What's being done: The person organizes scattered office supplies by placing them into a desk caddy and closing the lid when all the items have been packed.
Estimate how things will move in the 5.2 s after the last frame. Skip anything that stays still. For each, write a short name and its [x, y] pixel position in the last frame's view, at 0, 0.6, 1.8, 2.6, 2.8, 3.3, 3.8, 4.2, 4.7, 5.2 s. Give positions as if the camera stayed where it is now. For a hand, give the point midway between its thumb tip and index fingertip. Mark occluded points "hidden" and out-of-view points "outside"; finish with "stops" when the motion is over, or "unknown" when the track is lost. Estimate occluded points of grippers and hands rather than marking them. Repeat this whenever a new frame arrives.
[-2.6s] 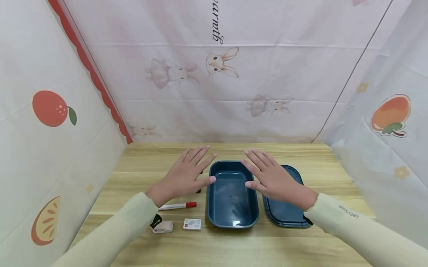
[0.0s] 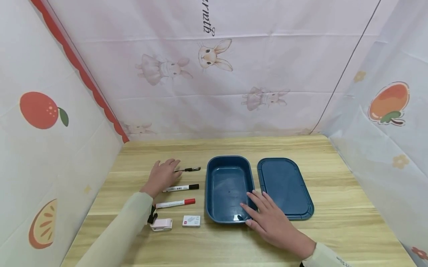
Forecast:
clear gel pen with black grip: [185, 170] [185, 170] [183, 169] [182, 163] [185, 161] [199, 158] [214, 159] [221, 160] [226, 164] [227, 167]
left hand: [178, 166] [171, 169] [170, 174] [169, 169] [172, 168] [184, 166] [198, 165] [205, 164] [210, 165] [213, 167]

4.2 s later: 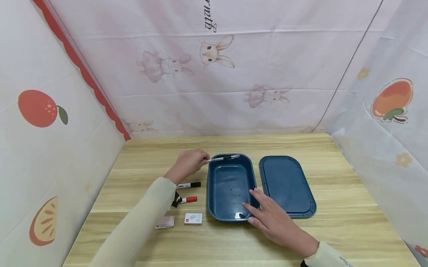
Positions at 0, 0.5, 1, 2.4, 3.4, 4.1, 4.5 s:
clear gel pen with black grip: [223, 158] [227, 162] [229, 165] [231, 169] stops
left hand: [206, 162] [211, 163] [214, 165] [215, 168] [215, 163] [198, 166] [189, 171]

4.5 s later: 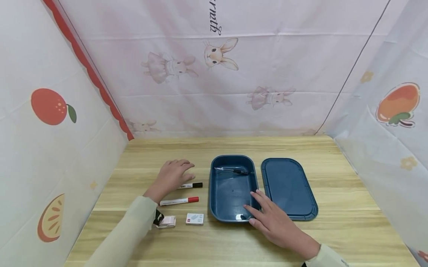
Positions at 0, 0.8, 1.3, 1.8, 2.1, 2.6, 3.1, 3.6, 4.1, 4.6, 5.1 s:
white marker with black cap: [185, 185] [185, 185] [185, 185] [180, 186] [179, 188] [182, 189] [182, 188] [181, 182] [189, 173] [201, 171] [213, 171]
left hand: [192, 171] [176, 177] [170, 183] [165, 187] [164, 189] [169, 189] [169, 189] [167, 185] [174, 176] [187, 174] [198, 172]

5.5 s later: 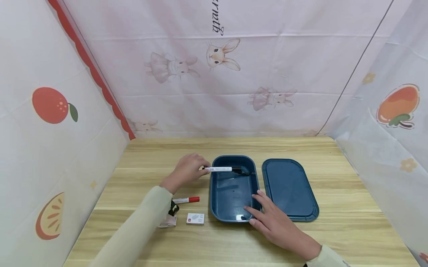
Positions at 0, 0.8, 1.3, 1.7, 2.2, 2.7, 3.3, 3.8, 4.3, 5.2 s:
white marker with black cap: [221, 169] [231, 172] [233, 175] stops
left hand: [207, 171] [217, 171] [220, 174] [220, 175] [220, 174] [220, 174] [222, 172] [218, 170] [205, 173] [182, 183]

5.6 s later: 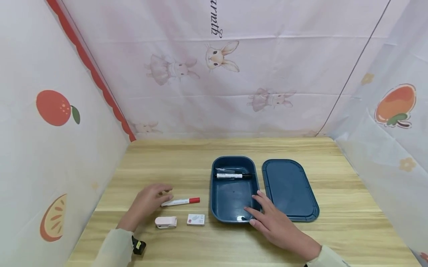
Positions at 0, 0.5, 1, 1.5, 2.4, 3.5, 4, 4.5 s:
white marker with red cap: [180, 202] [180, 202] [180, 202] [179, 200] [189, 182] [221, 177] [228, 177] [233, 178]
left hand: [169, 192] [165, 202] [163, 205] [162, 204] [172, 186] [203, 179] [212, 178] [219, 178]

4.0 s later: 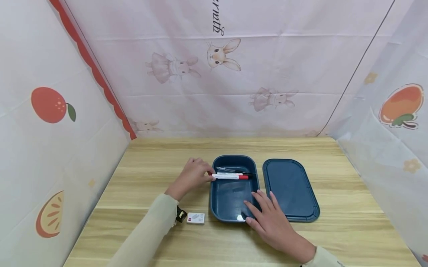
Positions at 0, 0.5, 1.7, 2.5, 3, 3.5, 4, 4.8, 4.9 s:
white marker with red cap: [229, 177] [234, 178] [235, 185] stops
left hand: [212, 177] [219, 178] [219, 177] [220, 177] [219, 174] [210, 176] [195, 183] [177, 196] [173, 198]

